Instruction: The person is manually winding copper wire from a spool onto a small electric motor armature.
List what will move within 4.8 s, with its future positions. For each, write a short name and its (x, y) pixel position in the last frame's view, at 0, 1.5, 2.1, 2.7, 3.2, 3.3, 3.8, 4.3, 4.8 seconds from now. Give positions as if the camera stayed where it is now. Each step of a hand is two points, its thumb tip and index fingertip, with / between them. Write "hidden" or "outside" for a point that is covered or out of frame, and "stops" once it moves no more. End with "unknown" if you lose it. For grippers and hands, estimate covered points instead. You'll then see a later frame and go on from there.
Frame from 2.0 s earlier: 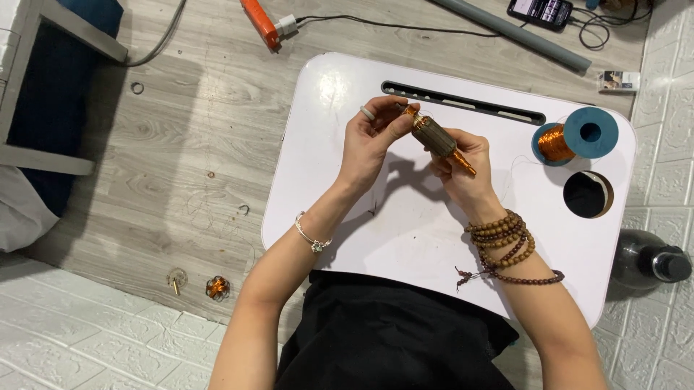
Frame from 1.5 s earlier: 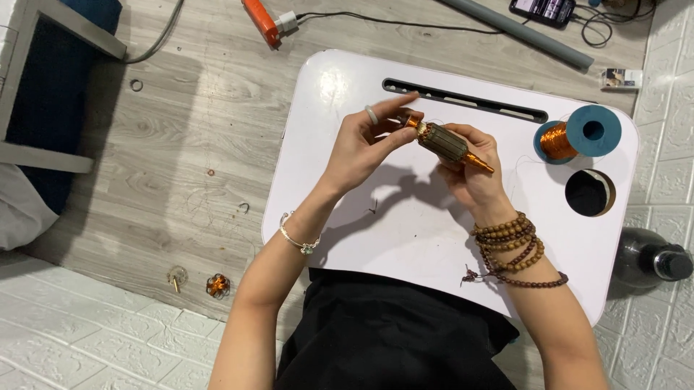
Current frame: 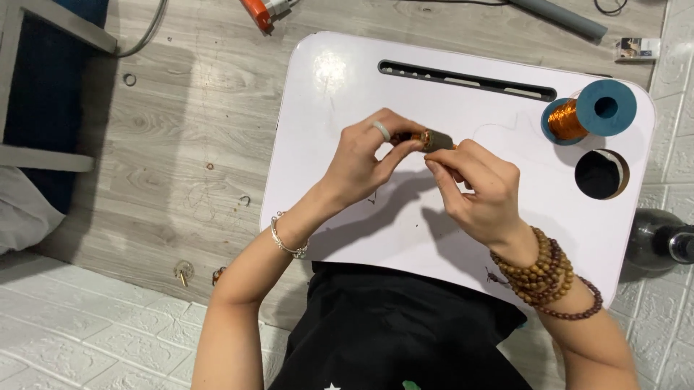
small motor armature: (436, 142) (427, 168) (430, 166) (435, 163) (433, 163) (432, 164) (432, 164) (439, 165) (498, 131)
thin copper wire strand: (501, 127) (516, 148) (519, 144) hidden hidden hidden hidden hidden hidden
left hand: (419, 141)/(424, 127) (407, 161)/(419, 146) (411, 161)/(421, 144) (412, 164)/(422, 149) (411, 166)/(423, 153) (410, 167)/(423, 153) (411, 168)/(422, 152) (429, 159)/(439, 136) (484, 115)/(509, 70)
right hand: (430, 156)/(425, 157) (433, 140)/(430, 142) (435, 140)/(433, 140) (436, 134)/(431, 136) (433, 140)/(431, 140) (433, 138)/(430, 138) (430, 138)/(430, 140) (438, 134)/(436, 132) (537, 57)/(528, 56)

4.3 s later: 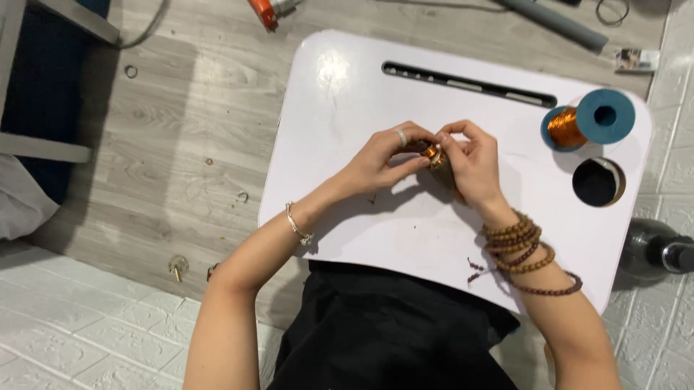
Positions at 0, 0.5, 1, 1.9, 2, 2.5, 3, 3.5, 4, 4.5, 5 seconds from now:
small motor armature: (440, 167) (502, 133) (517, 132) (482, 145) (481, 144) (435, 87) (397, 71) (427, 58) (418, 56) (391, 35) (425, 78)
thin copper wire strand: hidden hidden (595, 114) (568, 113) (557, 114) hidden hidden hidden hidden hidden hidden
left hand: (430, 161)/(441, 139) (488, 117)/(515, 73) (526, 109)/(564, 58) (497, 123)/(537, 71) (497, 121)/(536, 70) (438, 74)/(458, 15) (392, 56)/outside (427, 64)/(449, 9) (418, 61)/outside (390, 44)/outside (423, 88)/(445, 29)
right hand: (439, 137)/(437, 135) (542, 63)/(532, 62) outside/(687, 113) outside (692, 119)/outside outside outside (680, 154)/(682, 154) outside (683, 142)/(687, 141) outside

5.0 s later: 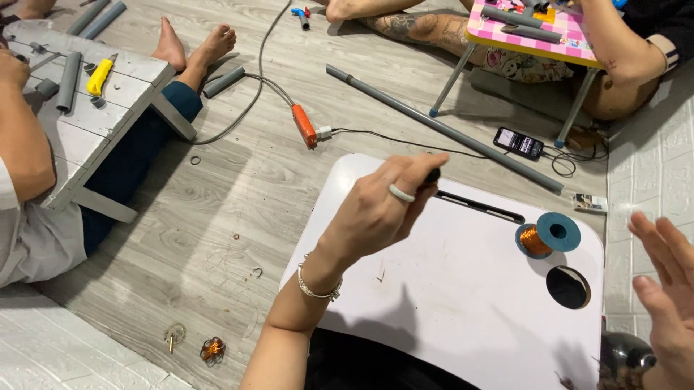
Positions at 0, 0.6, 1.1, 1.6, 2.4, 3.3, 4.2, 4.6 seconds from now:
small motor armature: (430, 180) (454, 202) (464, 213) (469, 219) (442, 197) (436, 191) (430, 182) (433, 182)
left hand: (429, 186)/(441, 158) (454, 209)/(468, 181) (455, 217)/(478, 194) (461, 217)/(482, 196) (435, 200)/(454, 176) (431, 194)/(449, 172) (423, 180)/(429, 159) (426, 178)/(432, 159)
right hand: (643, 280)/(660, 219) (464, 214)/(464, 201) (479, 221)/(475, 215) (470, 226)/(469, 228) (535, 247)/(531, 249) (625, 291)/(624, 293) (644, 298)/(634, 300) (644, 303)/(637, 306)

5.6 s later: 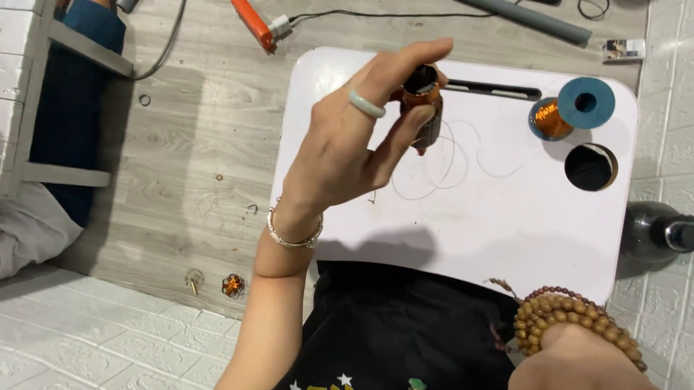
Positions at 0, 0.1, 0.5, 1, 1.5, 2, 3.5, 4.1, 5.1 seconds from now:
small motor armature: (422, 112) (423, 116) (432, 122) (442, 119) (406, 148) (426, 143) (302, 103) (393, 137) (405, 121)
thin copper wire strand: (447, 163) (445, 162) (438, 181) (440, 188) (490, 149) (502, 131) (431, 115) (434, 180) (440, 174)
left hand: (421, 101)/(440, 55) (425, 105)/(442, 58) (437, 132)/(450, 79) (446, 124)/(454, 79) (417, 126)/(436, 67) (427, 109)/(468, 35) (327, 97)/(317, 12) (419, 131)/(440, 71) (421, 115)/(441, 55)

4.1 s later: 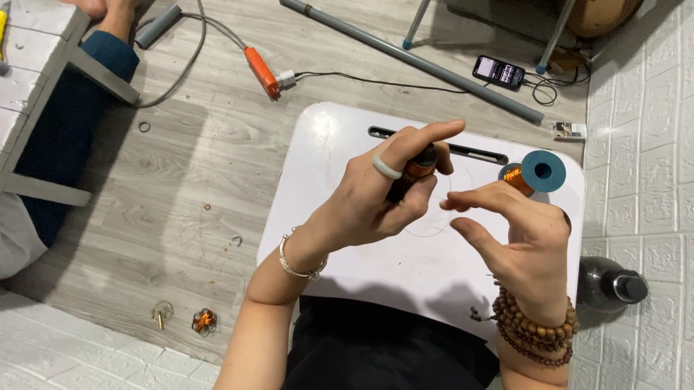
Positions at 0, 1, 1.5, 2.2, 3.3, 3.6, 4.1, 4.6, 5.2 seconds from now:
small motor armature: (411, 175) (418, 166) (377, 159) (453, 194) (450, 186) (456, 196) (454, 194) (451, 188) (442, 191)
thin copper wire strand: (442, 211) (444, 209) (452, 228) (461, 250) (481, 224) (477, 231) (477, 228) (475, 232) (466, 236)
left hand: (429, 174)/(453, 130) (428, 163)/(450, 120) (396, 157)/(406, 104) (454, 199)/(487, 168) (461, 187)/(484, 136) (460, 178)/(488, 141) (455, 176)/(486, 136) (465, 189)/(487, 138) (452, 168)/(483, 128)
right hand: (449, 219)/(452, 200) (459, 245)/(460, 245) (427, 240)/(432, 208) (467, 203)/(472, 174) (476, 192)/(483, 192) (480, 186)/(485, 188) (478, 185)/(481, 185) (475, 182)/(474, 171) (462, 181)/(451, 162)

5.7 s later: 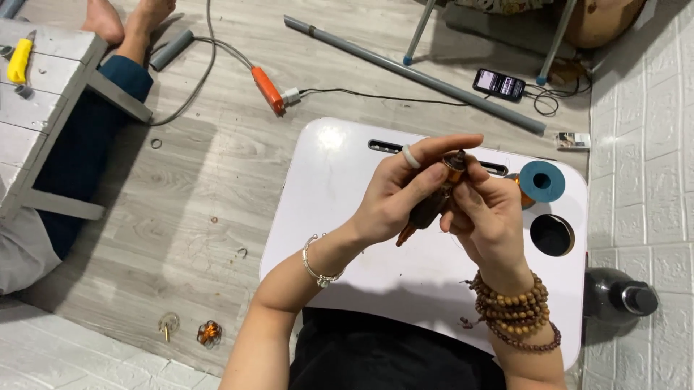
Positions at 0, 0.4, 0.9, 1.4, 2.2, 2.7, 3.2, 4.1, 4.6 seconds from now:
small motor armature: (435, 198) (433, 199) (435, 196) (436, 197) (438, 182) (437, 192) (448, 195) (446, 190) (438, 182)
left hand: (440, 164)/(475, 131) (441, 163)/(475, 129) (439, 167)/(475, 137) (438, 178)/(477, 131) (465, 197)/(467, 130) (446, 202)/(475, 146) (451, 189)/(482, 155) (449, 183)/(478, 135) (441, 172)/(465, 131)
right hand: (461, 183)/(443, 197) (464, 183)/(451, 193) (464, 179)/(449, 184) (467, 172)/(459, 162) (503, 172)/(501, 178) (501, 180)/(501, 185) (505, 172)/(504, 178) (497, 171)/(497, 175) (497, 176)/(503, 173)

